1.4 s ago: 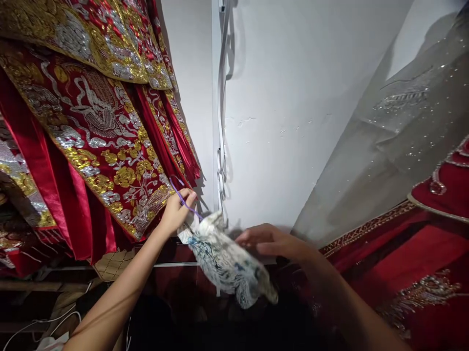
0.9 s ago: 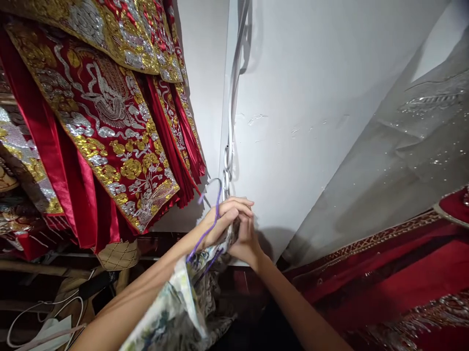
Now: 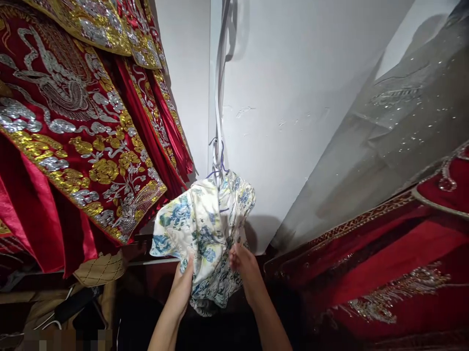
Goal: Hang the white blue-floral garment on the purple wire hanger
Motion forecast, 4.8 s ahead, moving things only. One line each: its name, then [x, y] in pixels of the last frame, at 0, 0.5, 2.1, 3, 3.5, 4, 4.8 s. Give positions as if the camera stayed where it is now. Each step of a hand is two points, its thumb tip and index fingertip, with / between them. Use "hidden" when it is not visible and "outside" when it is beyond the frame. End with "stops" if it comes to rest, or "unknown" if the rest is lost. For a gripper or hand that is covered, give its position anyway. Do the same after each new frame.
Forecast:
white blue-floral garment: [209, 236] [210, 236] [219, 245] [236, 235] [229, 296] [220, 256] [224, 242]
purple wire hanger: [219, 180] [219, 180] [219, 180] [219, 180] [219, 180] [219, 180] [232, 189]
left hand: [191, 254]/[191, 249] [201, 257]/[203, 250] [225, 198]/[228, 192] [208, 248]/[210, 249] [223, 244]/[227, 245] [197, 263]/[190, 278] [188, 192]/[196, 187]
right hand: [234, 243]/[232, 255] [225, 259]/[229, 275] [227, 197]/[223, 207] [246, 248]/[245, 263] [225, 267]/[216, 262] [231, 198]/[227, 193] [264, 215]/[265, 190]

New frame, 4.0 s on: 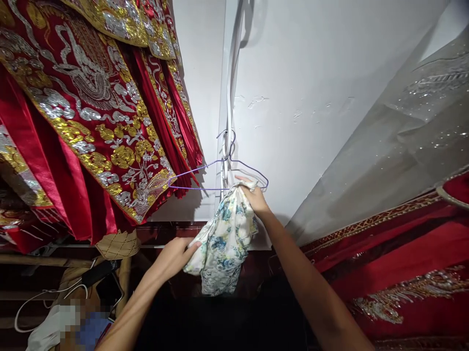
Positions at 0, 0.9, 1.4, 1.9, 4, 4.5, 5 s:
white blue-floral garment: [224, 242] [229, 230] [246, 231] [236, 226] [212, 221] [209, 222] [229, 214]
purple wire hanger: [222, 175] [237, 179] [236, 174] [233, 171] [224, 175] stops
left hand: [201, 247]/[195, 259] [196, 181]/[204, 177] [198, 169]/[199, 168] [199, 171]/[199, 170] [203, 239]/[202, 241] [179, 239]/[171, 235] [225, 245]/[225, 249]
right hand: [238, 190]/[234, 185] [270, 208]/[272, 183] [287, 186]/[283, 193] unknown

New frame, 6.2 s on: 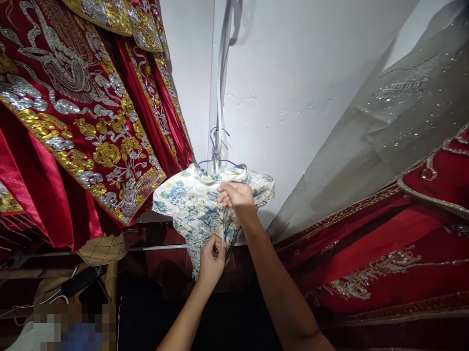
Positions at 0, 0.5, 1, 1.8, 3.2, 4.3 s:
white blue-floral garment: [211, 214] [218, 214] [207, 209] [220, 244] [209, 232] [219, 222]
purple wire hanger: [218, 168] [218, 168] [218, 168] [218, 168] [223, 177] [213, 168]
left hand: [226, 244]/[223, 251] [213, 189]/[213, 181] [150, 199]/[151, 198] [227, 234]/[230, 233] [179, 183]/[185, 172] [175, 181]/[177, 176]
right hand: [220, 184]/[218, 193] [217, 182]/[215, 192] [209, 228]/[209, 240] [231, 220]/[212, 227] [240, 209]/[227, 197] [279, 181]/[260, 185]

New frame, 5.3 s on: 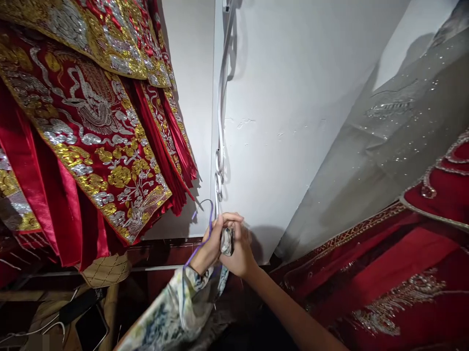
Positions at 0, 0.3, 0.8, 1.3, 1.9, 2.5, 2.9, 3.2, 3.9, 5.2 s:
white blue-floral garment: [183, 302] [207, 274] [211, 242] [204, 242] [214, 231] [224, 233] [222, 236] [210, 226] [235, 271] [225, 247]
purple wire hanger: [205, 244] [229, 233] [220, 192] [226, 184] [226, 184] [226, 184] [226, 184] [226, 184] [226, 184] [242, 197]
right hand: [221, 244]/[226, 220] [251, 220]/[250, 218] [243, 184]/[246, 187] [230, 263]/[227, 278] [226, 270]/[233, 290] [233, 186]/[234, 197] [229, 204]/[228, 215] [223, 231]/[225, 245] [246, 242]/[225, 247] [252, 226]/[242, 219]

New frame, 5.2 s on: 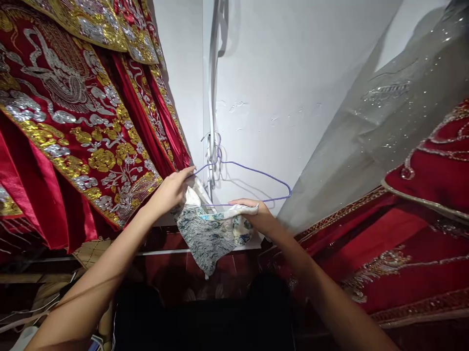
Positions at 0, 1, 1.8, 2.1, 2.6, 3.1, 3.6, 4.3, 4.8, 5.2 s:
white blue-floral garment: [213, 230] [223, 229] [226, 260] [199, 263] [139, 270] [202, 211] [198, 228] [202, 220] [214, 212] [207, 217]
purple wire hanger: [229, 181] [213, 172] [187, 200] [158, 205] [172, 207] [208, 167] [205, 171] stops
left hand: [183, 188]/[198, 175] [180, 176]/[183, 169] [181, 176]/[175, 209] [152, 174]/[153, 207] unknown
right hand: [239, 210]/[230, 204] [271, 191]/[253, 196] [255, 312]/[238, 257] [229, 276]/[219, 213] [210, 213]/[206, 185] [241, 184]/[241, 159] [217, 215]/[221, 222] [218, 241]/[221, 261] [217, 230]/[215, 241] [216, 177]/[213, 184]

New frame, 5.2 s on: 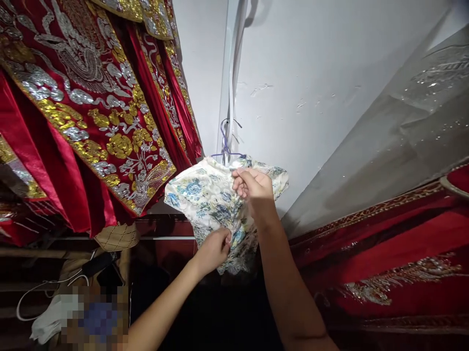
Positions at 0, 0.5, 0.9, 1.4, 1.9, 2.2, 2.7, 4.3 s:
white blue-floral garment: [224, 210] [218, 205] [226, 201] [241, 231] [223, 257] [219, 236] [218, 233] [230, 220]
left hand: [229, 240]/[233, 242] [208, 172]/[210, 173] [181, 214]/[183, 210] [219, 224]/[221, 230] [214, 244]/[216, 252] [192, 237]/[189, 245] [173, 197]/[177, 203] [190, 167]/[192, 169]
right hand: [237, 169]/[232, 176] [224, 195]/[226, 204] [218, 224]/[218, 233] [241, 238]/[239, 246] [228, 239]/[223, 235] [240, 189]/[236, 175] [249, 205]/[245, 197] [290, 182]/[275, 183]

